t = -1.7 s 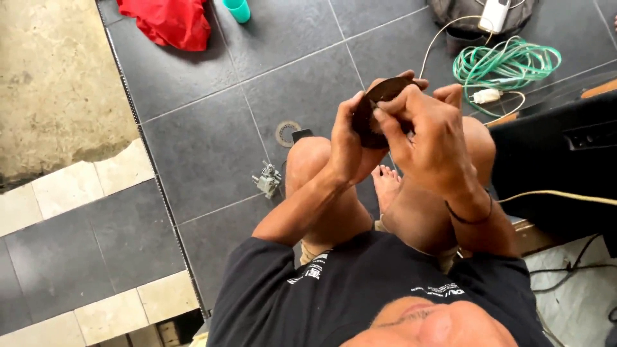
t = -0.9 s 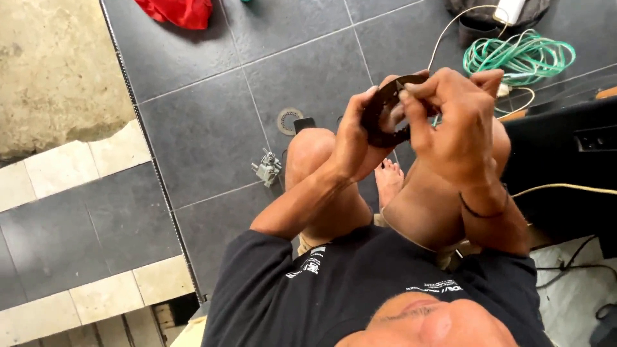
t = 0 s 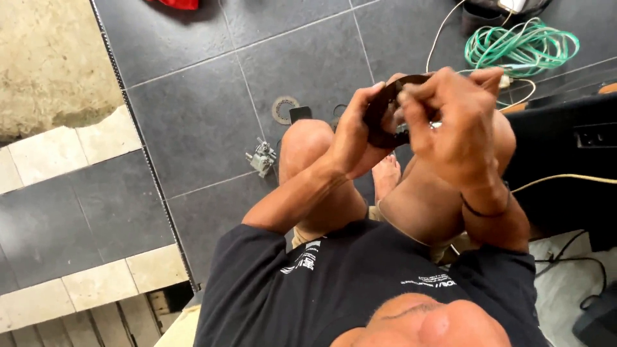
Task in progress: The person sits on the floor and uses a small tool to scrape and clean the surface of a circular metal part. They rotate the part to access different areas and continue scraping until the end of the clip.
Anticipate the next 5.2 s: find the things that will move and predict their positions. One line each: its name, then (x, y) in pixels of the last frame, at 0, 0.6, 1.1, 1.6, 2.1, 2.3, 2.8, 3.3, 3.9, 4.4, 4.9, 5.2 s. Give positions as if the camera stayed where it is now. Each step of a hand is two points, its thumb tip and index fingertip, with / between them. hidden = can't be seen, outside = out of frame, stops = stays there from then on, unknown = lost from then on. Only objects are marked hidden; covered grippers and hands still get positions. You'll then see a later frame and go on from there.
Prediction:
dark toothed metal clutch plate: (398, 112) (396, 110) (397, 111) (395, 108) (395, 110) (394, 105) (392, 101) (397, 101) (400, 100) (410, 98) (401, 103) (402, 102)
small metal scraper blade: (401, 91) (396, 96) (402, 84) (411, 80) (412, 83) (414, 74) (430, 71) (427, 70) (455, 58) (423, 61) (397, 85) (408, 72)
left hand: (384, 83)/(417, 85) (383, 83)/(424, 78) (384, 85)/(419, 81) (379, 85)/(420, 75) (374, 79)/(422, 72) (367, 74)/(422, 62) (365, 75)/(414, 57) (368, 76)/(420, 57) (375, 79)/(424, 58) (392, 76)/(431, 56) (385, 78)/(423, 64) (383, 78)/(422, 63)
right hand: (400, 101)/(404, 107) (400, 95)/(405, 104) (401, 93)/(406, 105) (406, 99)/(412, 105) (420, 81)/(426, 88) (429, 76)/(427, 79) (429, 75)/(443, 72) (435, 79)/(443, 70) (452, 65)/(446, 44) (426, 66)/(429, 60) (411, 83)/(411, 77) (413, 77)/(412, 77)

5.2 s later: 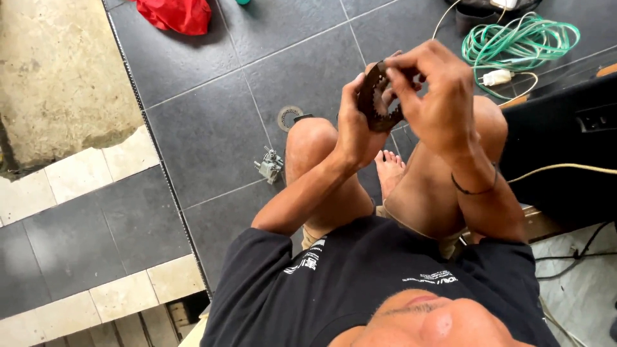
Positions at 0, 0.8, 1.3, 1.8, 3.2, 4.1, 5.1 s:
dark toothed metal clutch plate: (384, 96) (386, 107) (380, 108) (378, 107) (374, 106) (378, 107) (371, 100)
small metal scraper blade: (382, 67) (390, 72) (382, 76) (370, 91) (358, 99) hidden (499, 51)
left hand: (363, 75)/(398, 59) (367, 84)/(396, 81) (364, 85)/(394, 73) (362, 82)/(396, 73) (356, 82)/(394, 67) (369, 92)/(384, 89) (341, 71)/(383, 49)
right hand: (387, 71)/(386, 71) (397, 72)/(399, 72) (380, 86)/(386, 88) (380, 91)/(384, 93) (375, 87)/(378, 99) (376, 81)/(384, 87) (508, 53)/(510, 47)

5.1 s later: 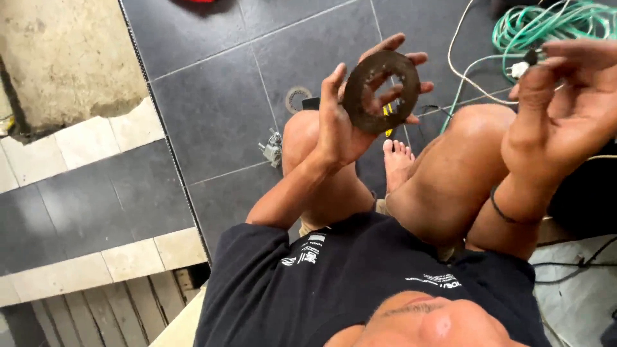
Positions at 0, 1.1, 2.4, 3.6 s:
dark toothed metal clutch plate: (381, 93) (355, 117) (355, 117) hidden
dark toothed metal clutch plate: hidden (307, 134) (341, 286) (407, 179)
small metal scraper blade: (535, 56) hidden (510, 261) (393, 180)
left hand: (347, 63)/(399, 38) (322, 138)/(313, 115) (290, 304)/(335, 271) (375, 164)/(425, 126)
right hand: (545, 61)/(549, 50) (485, 17)/(494, 11) (519, 276)/(523, 250) (411, 172)/(424, 169)

